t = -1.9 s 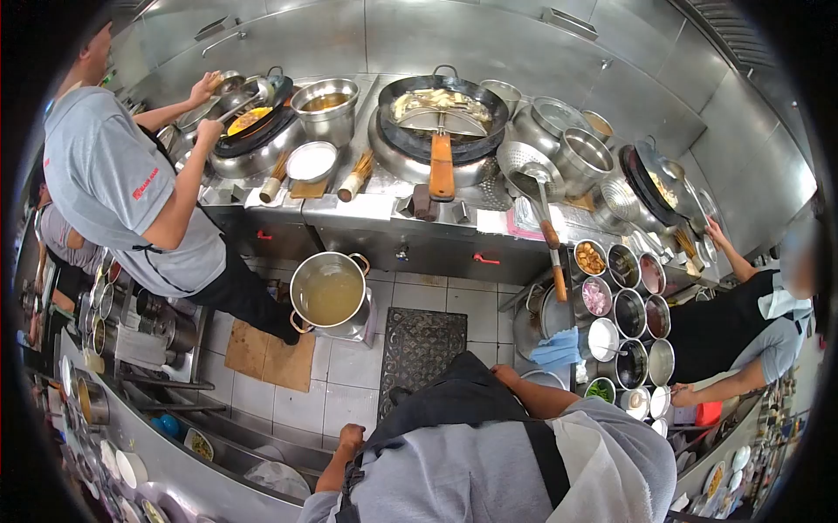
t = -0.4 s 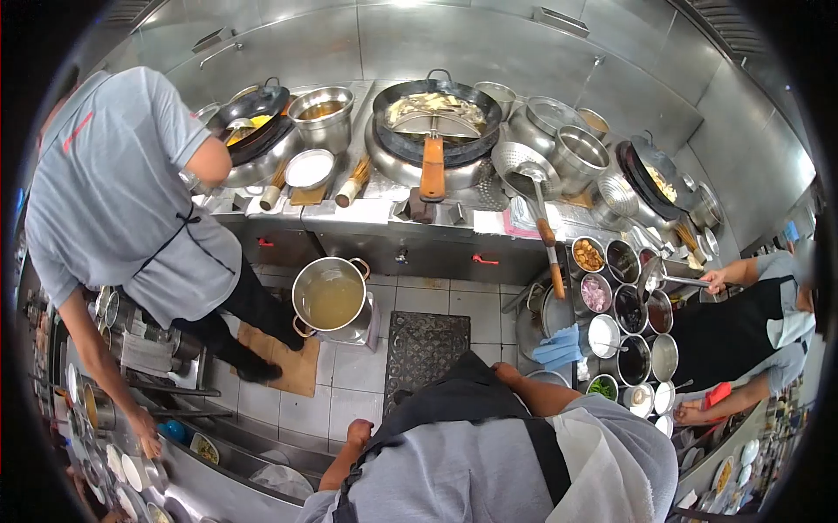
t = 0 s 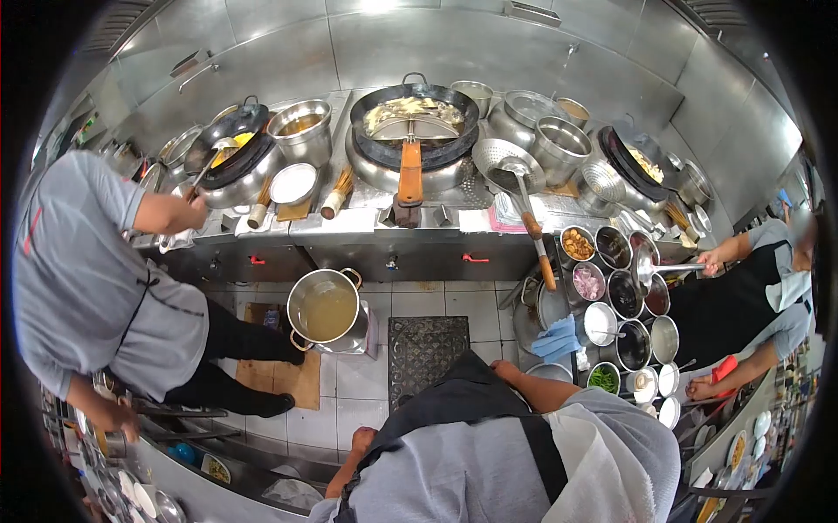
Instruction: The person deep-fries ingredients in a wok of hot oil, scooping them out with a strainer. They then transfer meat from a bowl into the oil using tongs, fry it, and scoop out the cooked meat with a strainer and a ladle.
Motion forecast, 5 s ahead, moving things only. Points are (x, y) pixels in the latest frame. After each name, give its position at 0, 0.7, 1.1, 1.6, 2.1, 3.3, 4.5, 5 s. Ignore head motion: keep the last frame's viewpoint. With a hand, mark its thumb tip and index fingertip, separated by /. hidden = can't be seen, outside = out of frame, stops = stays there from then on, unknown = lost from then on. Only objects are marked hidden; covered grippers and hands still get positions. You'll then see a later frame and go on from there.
long steel ladle with wooden grip: (529, 209) (538, 200) (570, 103) (582, 67) (576, 65) (572, 63) (573, 62) (541, 125)
left hand: (379, 427)/(380, 428) (382, 402)/(383, 405) (399, 335)/(400, 340) (407, 352)/(406, 355) (396, 322)/(396, 323) (406, 338)/(403, 339) (407, 347)/(408, 345) (409, 329)/(408, 333)
right hand: (483, 374)/(487, 372) (558, 231)/(556, 234) (578, 144)/(579, 141) (577, 78)/(579, 78) (571, 75)/(575, 76) (567, 71)/(569, 73) (566, 73)/(569, 75) (563, 171)/(563, 165)

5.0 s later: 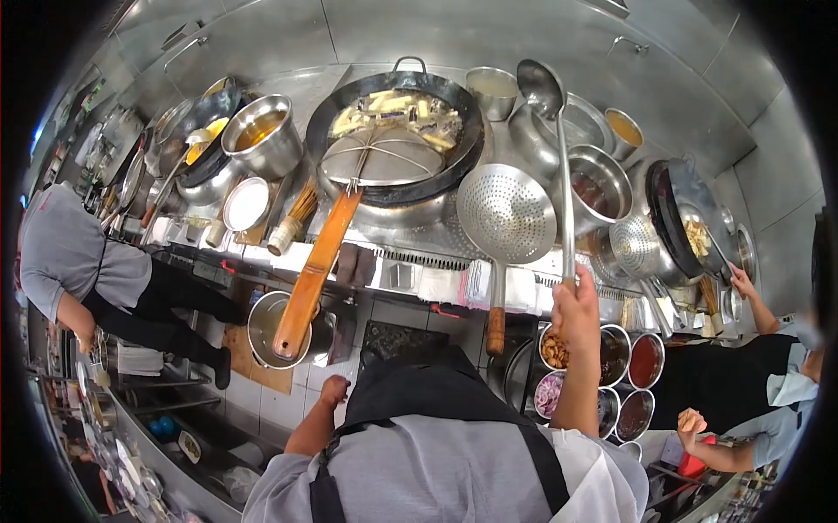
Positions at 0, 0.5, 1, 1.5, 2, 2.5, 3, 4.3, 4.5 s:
long steel ladle with wooden grip: (564, 170) (513, 267) (517, 285) stops
left hand: (351, 381)/(351, 384) (346, 389)/(344, 388) (315, 424)/(314, 426) (319, 432)/(318, 427) (307, 429)/(311, 427) (316, 437)/(316, 438) (315, 425)/(317, 422) (315, 434)/(316, 428) (315, 436)/(316, 431)
right hand: (557, 288)/(567, 267) (506, 375)/(523, 353) (466, 431)/(463, 432) (445, 443)/(443, 441) (440, 440)/(437, 439) (442, 442)/(441, 440) (435, 448)/(427, 447) stops

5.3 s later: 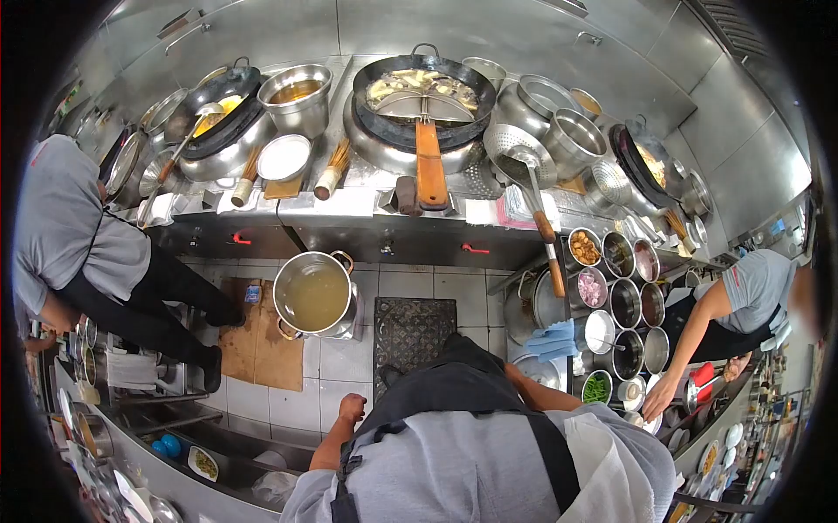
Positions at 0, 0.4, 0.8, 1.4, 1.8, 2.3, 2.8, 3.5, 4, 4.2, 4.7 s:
left hand: (367, 400)/(366, 400) (366, 410)/(364, 401) (365, 401)/(365, 400) (361, 398)/(360, 397) (358, 395)/(357, 395) (360, 397)/(358, 396) (366, 398)/(364, 396) (373, 404)/(372, 402) (391, 401)/(388, 400) (407, 400)/(402, 400) (423, 414)/(425, 421)
right hand: (492, 366)/(488, 370) (487, 369)/(489, 368) (487, 366)/(487, 369) (487, 373)/(492, 370) (489, 372)/(490, 369) (487, 365)/(487, 367) (490, 366)/(487, 371) (496, 383)/(497, 381) (508, 393)/(506, 390) (511, 400)/(509, 398) (506, 398)/(502, 397)

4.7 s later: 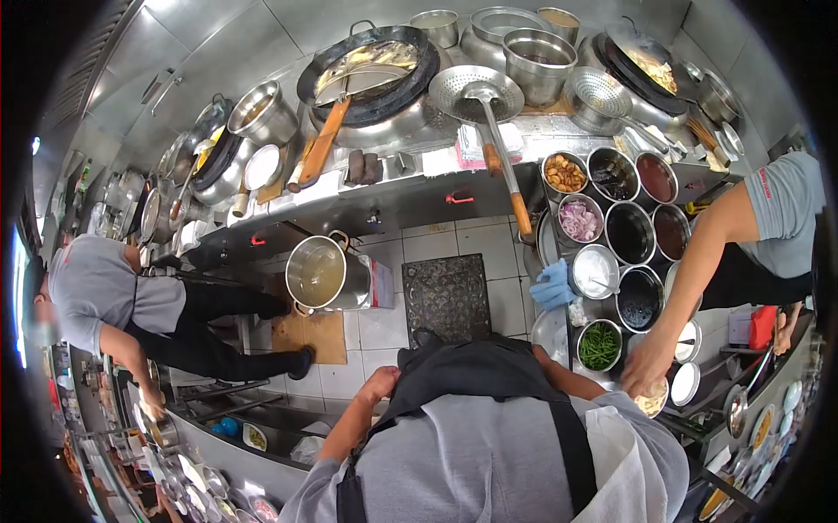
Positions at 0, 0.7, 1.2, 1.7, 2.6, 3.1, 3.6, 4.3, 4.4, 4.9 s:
long steel ladle with wooden grip: (500, 146) (500, 146) (493, 88) (430, 68) (444, 55) (450, 51) (470, 8) (465, 43) (445, 41) (341, 62)
mesh strainer with flat wooden handle: (343, 101) (343, 101) (343, 101) (339, 101) (314, 105) (315, 104) (317, 104) (333, 101) (332, 100) (318, 110)
left hand: (403, 373)/(405, 380) (405, 371)/(400, 376) (368, 326)/(367, 331) (291, 162)/(298, 148) (245, 169)/(247, 155) (251, 170)/(252, 155) (260, 165)/(258, 153) (302, 155)/(294, 146) (302, 156)/(291, 146) (262, 168)/(258, 163)
right hand: (517, 353)/(514, 352) (536, 232)/(531, 236) (504, 157)/(510, 145) (421, 89)/(434, 81) (471, 58)/(464, 43) (479, 57)/(472, 40) (500, 35)/(498, 15) (480, 93)/(483, 80) (465, 85)/(468, 73) (363, 53)/(357, 48)

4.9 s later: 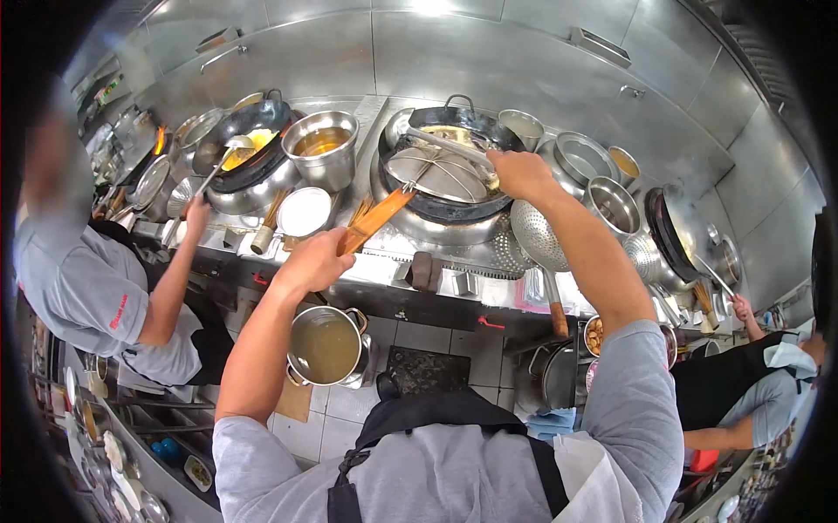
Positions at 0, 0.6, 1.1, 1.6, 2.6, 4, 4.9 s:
long steel ladle with wooden grip: (448, 145) (468, 141) (508, 155) (505, 156) (536, 189) (544, 209) (548, 205)
mesh strainer with flat wooden handle: (407, 191) (407, 186) (413, 188) (415, 187) (414, 191) (391, 170) (444, 159)
batch of eggplant strips: (452, 136) (486, 146) (491, 158) (486, 155) (493, 171) (485, 181) (488, 180)
left hand: (350, 258)/(342, 243) (348, 248)/(343, 236) (359, 255)/(354, 232) (361, 255)/(353, 230) (369, 266)/(358, 235) (353, 249)/(351, 218) (412, 240)/(420, 220)
right hand: (507, 174)/(498, 160) (509, 167)/(507, 159) (549, 185)/(545, 175) (535, 191)/(533, 181) (571, 231)/(569, 214) (598, 256)/(591, 240) (586, 249)/(584, 236)

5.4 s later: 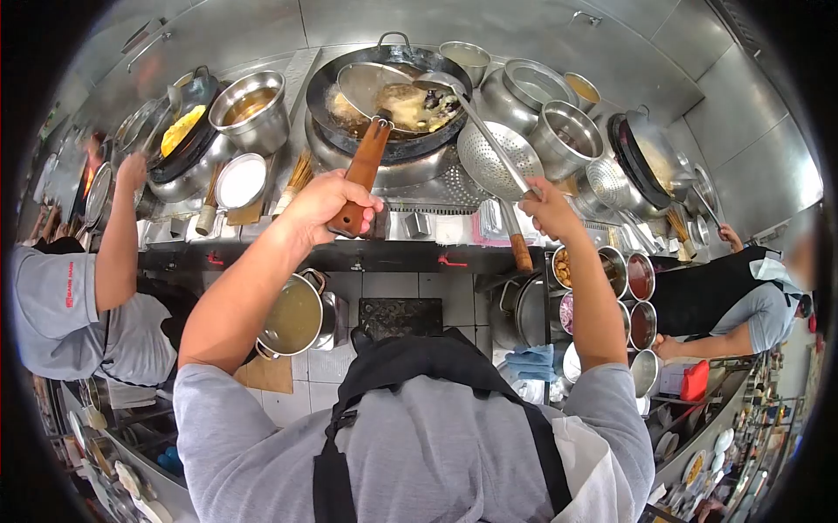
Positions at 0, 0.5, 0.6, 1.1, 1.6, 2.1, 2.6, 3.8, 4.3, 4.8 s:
long steel ladle with wooden grip: (490, 139) (464, 160) (465, 159) (539, 74) (460, 86) (473, 118) (476, 65) (558, 205) (553, 203) (525, 201)
mesh strainer with flat wooden handle: (381, 123) (383, 130) (383, 129) (368, 82) (359, 109) (399, 102) (392, 79) (500, 132) (482, 115) (353, 94)
batch of eggplant strips: (416, 107) (397, 108) (399, 106) (387, 37) (383, 81) (417, 87) (418, 45) (515, 167) (512, 173) (512, 173)
left hand: (374, 197)/(371, 186) (371, 199)/(370, 195) (368, 201)/(368, 193) (355, 190)/(349, 171) (355, 192)/(349, 179) (400, 159)/(395, 159) (386, 186)/(380, 170) (442, 254)/(443, 222) (434, 239)/(425, 207) (289, 214)/(289, 175)
right hand: (522, 205)/(523, 185) (485, 240)/(487, 224) (484, 245)/(490, 224) (527, 160)/(540, 131) (462, 143)/(473, 129) (476, 166)/(485, 152) (488, 99)/(489, 96) (553, 246)/(552, 244) (550, 263)/(560, 246) (528, 278)/(541, 259)

